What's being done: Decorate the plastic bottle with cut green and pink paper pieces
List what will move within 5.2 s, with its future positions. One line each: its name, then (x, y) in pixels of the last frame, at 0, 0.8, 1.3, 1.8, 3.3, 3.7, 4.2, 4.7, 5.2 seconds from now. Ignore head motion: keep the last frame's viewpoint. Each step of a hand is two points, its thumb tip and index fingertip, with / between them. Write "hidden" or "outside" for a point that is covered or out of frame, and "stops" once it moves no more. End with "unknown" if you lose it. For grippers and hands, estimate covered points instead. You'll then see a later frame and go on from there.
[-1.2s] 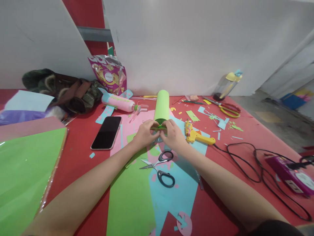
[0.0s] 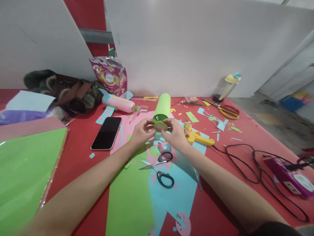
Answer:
green paper-wrapped bottle: (162, 109) (161, 110) (161, 109) (159, 107) (157, 105) (160, 107) (160, 106) stops
yellow hot glue gun: (194, 136) (194, 136) (194, 136) (194, 136) (192, 124) stops
left hand: (155, 130)/(155, 124) (159, 132)/(157, 126) (157, 132)/(156, 125) (137, 120)/(134, 114) (147, 129)/(150, 124) (150, 129)/(153, 124) (147, 125)/(147, 117) (145, 115)/(144, 116) (148, 115)/(145, 115)
right hand: (162, 130)/(163, 123) (163, 130)/(163, 126) (161, 131)/(162, 127) (170, 130)/(168, 128) (200, 130)/(197, 127) (197, 128)/(196, 126) stops

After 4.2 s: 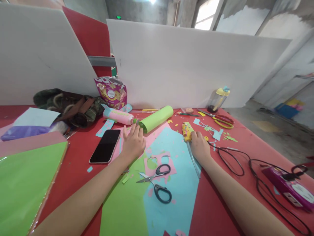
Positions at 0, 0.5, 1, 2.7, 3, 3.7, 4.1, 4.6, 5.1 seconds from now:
yellow hot glue gun: (187, 132) (188, 133) (188, 132) (190, 135) (191, 134) (197, 133) stops
black-handled scissors: (155, 180) (155, 180) (155, 180) (160, 185) (160, 186) (159, 183) (155, 167) (145, 160) (144, 160)
large light blue paper sheet: (176, 178) (176, 178) (176, 178) (176, 178) (176, 178) (175, 176) (176, 164) (179, 157) (180, 156)
cut green paper sheet: (125, 203) (125, 203) (125, 203) (125, 203) (125, 203) (125, 203) (119, 231) (118, 229) (114, 228)
left hand: (144, 137)/(144, 129) (142, 128)/(142, 128) (145, 127)/(142, 127) (154, 195)/(161, 170) (153, 207)/(168, 182) (155, 191)/(159, 184) (148, 173)/(152, 171) (138, 168)/(143, 164) (145, 223)/(166, 174)
right hand: (192, 138)/(191, 137) (192, 139)/(191, 136) (192, 139)/(191, 136) (172, 152)/(172, 144) unknown

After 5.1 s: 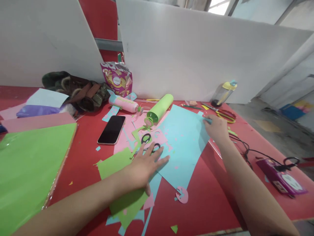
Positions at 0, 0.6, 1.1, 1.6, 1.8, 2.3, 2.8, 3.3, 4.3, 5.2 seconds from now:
large light blue paper sheet: (183, 141) (193, 120) (221, 75) (210, 69) (184, 94) (170, 109) (157, 138) (158, 146) (157, 159) (157, 157)
cut green paper sheet: (123, 193) (123, 176) (125, 177) (114, 164) stops
left hand: (147, 194)/(168, 157) (150, 168)/(160, 146) (151, 165)/(161, 145) (155, 132)/(151, 120) (144, 118)/(137, 114) (145, 122)/(141, 120) unknown
right hand: (205, 121)/(203, 119) (229, 98)/(227, 94) (289, 66)/(282, 67) (265, 81)/(269, 77) (233, 92)/(236, 90) (213, 101)/(217, 102) (163, 140)/(166, 143) (155, 150)/(153, 138) (165, 149)/(166, 140) (164, 148)/(165, 141)

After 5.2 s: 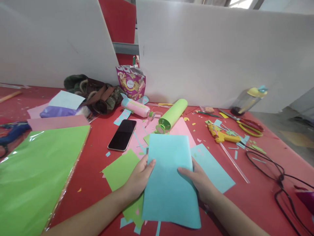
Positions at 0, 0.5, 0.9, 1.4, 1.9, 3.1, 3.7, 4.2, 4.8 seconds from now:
left hand: (158, 158)/(159, 153) (162, 161)/(159, 153) (159, 160)/(154, 150) (159, 161)/(154, 150) (158, 160)/(153, 148) (157, 157)/(156, 149) (157, 161)/(155, 150) (158, 162)/(158, 151) (160, 161)/(158, 150)
right hand: (178, 166)/(178, 154) (177, 165)/(178, 155) (177, 165)/(180, 154) (177, 166)/(179, 154) (177, 167)/(179, 154) (181, 163)/(179, 159) (187, 155)/(185, 164) (192, 151)/(194, 162) (195, 152)/(193, 144)

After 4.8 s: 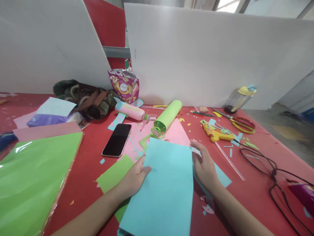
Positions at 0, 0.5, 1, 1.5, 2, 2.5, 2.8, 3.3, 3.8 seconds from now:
large light blue paper sheet: (163, 186) (162, 190) (163, 176) (164, 163) (166, 167) (168, 164) (169, 165) (167, 166) (170, 164)
left hand: (156, 164)/(154, 154) (152, 160)/(151, 146) (142, 152)/(150, 154) (147, 155)/(151, 149) (153, 160)/(153, 152) (157, 162)/(160, 158) (155, 164)/(159, 162) (154, 159)/(158, 159) (155, 164)/(158, 162)
right hand: (190, 153)/(188, 145) (182, 172)/(173, 165) unknown

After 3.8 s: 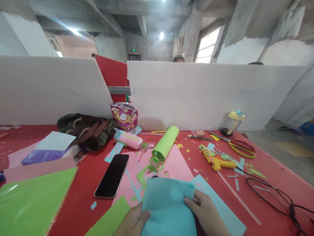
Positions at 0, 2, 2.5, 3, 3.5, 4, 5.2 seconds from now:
large light blue paper sheet: (168, 206) outside outside outside outside outside (163, 214)
right hand: (182, 194)/(182, 202) (188, 198)/(185, 202) (188, 197)/(185, 201) (189, 200)/(184, 204) (188, 206)/(184, 207) (180, 203)/(180, 212) (175, 180)/(170, 189)

